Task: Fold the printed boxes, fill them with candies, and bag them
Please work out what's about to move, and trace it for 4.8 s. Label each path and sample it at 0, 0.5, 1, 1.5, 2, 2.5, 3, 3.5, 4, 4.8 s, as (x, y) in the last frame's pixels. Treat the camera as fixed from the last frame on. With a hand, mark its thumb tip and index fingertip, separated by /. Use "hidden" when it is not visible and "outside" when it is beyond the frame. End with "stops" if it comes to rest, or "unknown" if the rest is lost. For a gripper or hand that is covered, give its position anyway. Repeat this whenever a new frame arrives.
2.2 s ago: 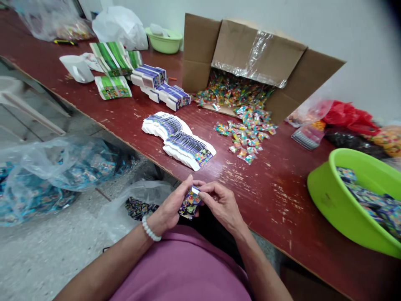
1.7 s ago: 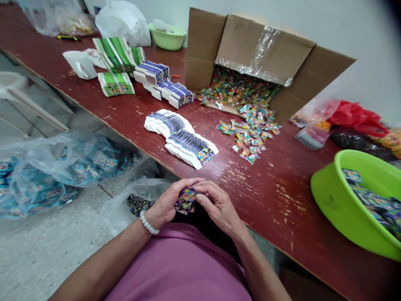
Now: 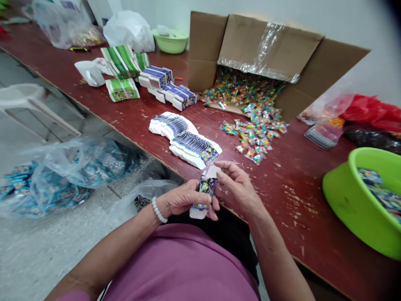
purple printed candy box: (205, 192) (210, 182) (203, 200) (204, 201) (206, 199) (204, 201) (204, 200) (202, 200) (204, 199) (208, 206)
left hand: (215, 199)/(218, 200) (215, 190)/(211, 178) (207, 187)/(207, 183) (207, 180)/(213, 185) (207, 180)/(216, 182) (207, 184)/(218, 181) (205, 180)/(216, 193) (205, 181)/(214, 178) (205, 184)/(216, 178) (209, 192)/(220, 188)
right hand: (218, 173)/(216, 167) (217, 178)/(215, 181) (213, 182)/(213, 186) (215, 184)/(212, 184) (214, 181)/(212, 184) (213, 182)/(210, 186) (210, 185)/(208, 184) (211, 188)/(208, 191) (212, 193)/(212, 190) (218, 195)/(216, 200)

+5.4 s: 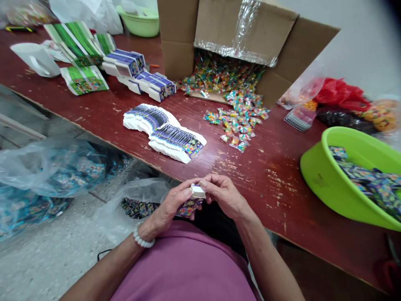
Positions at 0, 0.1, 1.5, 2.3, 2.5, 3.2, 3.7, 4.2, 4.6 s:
purple printed candy box: (193, 203) (192, 202) (188, 202) (188, 203) (188, 204) (190, 205) (191, 210) (193, 203) (187, 195)
left hand: (193, 189)/(203, 180) (192, 187)/(203, 179) (190, 184)/(202, 181) (194, 181)/(201, 199) (193, 183)/(200, 200) (192, 181)/(205, 191) (194, 188)/(209, 189) (190, 182)/(206, 180) (187, 179)/(191, 173)
right hand: (200, 183)/(198, 190) (198, 186)/(197, 187) (196, 186)/(192, 188) (193, 187)/(196, 192) (195, 188)/(196, 194) (200, 193)/(196, 192) (201, 201)/(201, 193) (201, 193)/(207, 181) (186, 199)/(199, 175)

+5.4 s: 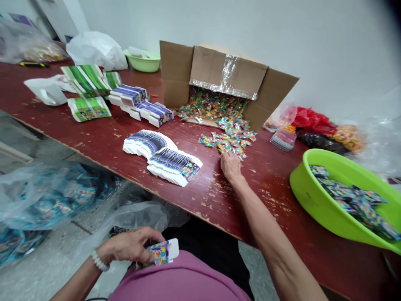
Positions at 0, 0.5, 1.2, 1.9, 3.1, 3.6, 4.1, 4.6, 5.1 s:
purple printed candy box: (160, 253) (187, 219) (188, 230) (183, 235) hidden hidden hidden hidden hidden
purple printed candy box: (190, 170) (190, 170) (190, 170) (190, 170) (191, 172) (191, 168) (194, 169) (197, 172) (201, 179)
left hand: (151, 263)/(164, 246) (193, 225)/(198, 210) (190, 207)/(201, 218) (184, 200)/(200, 207) (124, 213)/(128, 208) (156, 203)/(157, 194) (158, 203)/(159, 194) (183, 163)/(184, 158) (188, 178)/(188, 171)
right hand: (224, 157)/(219, 158) (216, 186)/(215, 189) (210, 209)/(208, 205) (190, 221)/(188, 223) (189, 173)/(199, 163) (189, 174)/(198, 161) (201, 164)/(207, 162) (209, 164)/(205, 162) (213, 167)/(210, 169)

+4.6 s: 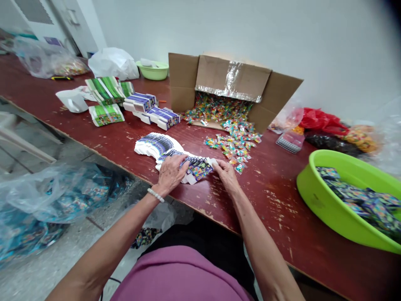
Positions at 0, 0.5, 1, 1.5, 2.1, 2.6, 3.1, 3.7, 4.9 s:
purple printed candy box: (202, 171) (205, 177) (212, 175) (219, 185) (214, 194) (207, 215) (202, 199) (203, 203) (194, 215)
purple printed candy box: hidden (196, 168) (200, 172) (203, 172) (200, 168) stops
left hand: (188, 162)/(189, 157) (192, 175)/(193, 169) (196, 167)/(197, 163) (198, 168)/(203, 161) (216, 182)/(219, 191) (217, 222)/(214, 220) (205, 200)/(199, 182) (204, 201)/(197, 180) (193, 188)/(205, 204)
right hand: (212, 162)/(210, 161) (217, 166)/(214, 168) (222, 164)/(220, 166) (223, 170)/(222, 170) (222, 175)/(220, 173) (215, 186)/(211, 177) (207, 189)/(205, 192) (207, 190)/(206, 183) (199, 198)/(196, 197)

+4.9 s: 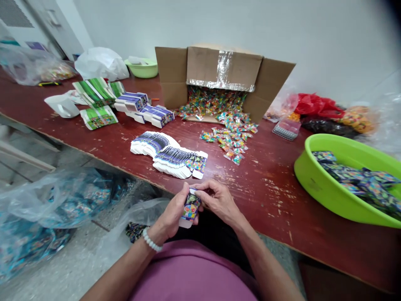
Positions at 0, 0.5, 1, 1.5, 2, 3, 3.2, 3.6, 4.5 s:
purple printed candy box: (190, 207) (190, 207) (186, 227) (187, 221) (189, 213) (187, 214) (184, 216) (167, 213) hidden
purple printed candy box: (197, 163) (197, 163) (197, 163) (197, 163) (197, 163) (197, 163) (197, 163) (197, 163) (194, 197)
small clear candy packet: (237, 159) (237, 159) (237, 157) (228, 166) hidden hidden hidden hidden hidden
left hand: (190, 182)/(203, 197) (190, 183)/(203, 190) (191, 215)/(190, 212) unknown
right hand: (196, 191)/(194, 191) (196, 195)/(192, 198) (238, 157)/(239, 155) (231, 163)/(235, 167) (201, 201)/(199, 206) (193, 199)/(191, 199) (193, 202)/(190, 204) (195, 183)/(194, 179) (203, 176)/(202, 178)

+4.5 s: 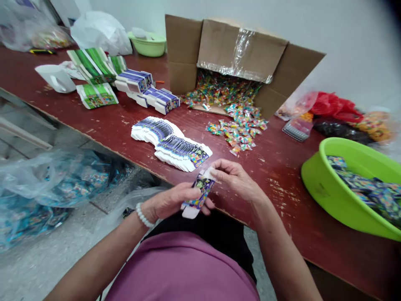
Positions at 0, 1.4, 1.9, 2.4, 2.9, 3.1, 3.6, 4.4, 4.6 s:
purple printed candy box: (199, 193) (196, 205) (192, 204) (193, 199) (189, 198) (191, 203) (169, 218) (191, 203) (192, 206)
small clear candy packet: (236, 150) (236, 150) (236, 150) (236, 150) (236, 150) (236, 150) (235, 151) (207, 192) hidden
left hand: (202, 193)/(212, 196) (195, 192)/(195, 188) (190, 184)/(198, 186) (192, 177)/(206, 190) (191, 177)/(198, 177) (195, 188)/(199, 185) (172, 219)/(174, 211) (197, 206)/(199, 197) (200, 205)/(203, 199)
right hand: (211, 172)/(209, 174) (201, 182)/(203, 188) (202, 183)/(199, 186) (201, 182)/(199, 182) (198, 186)/(195, 190) (206, 178)/(202, 179) (231, 153)/(233, 150) (209, 190)/(211, 185) (203, 197)/(202, 192)

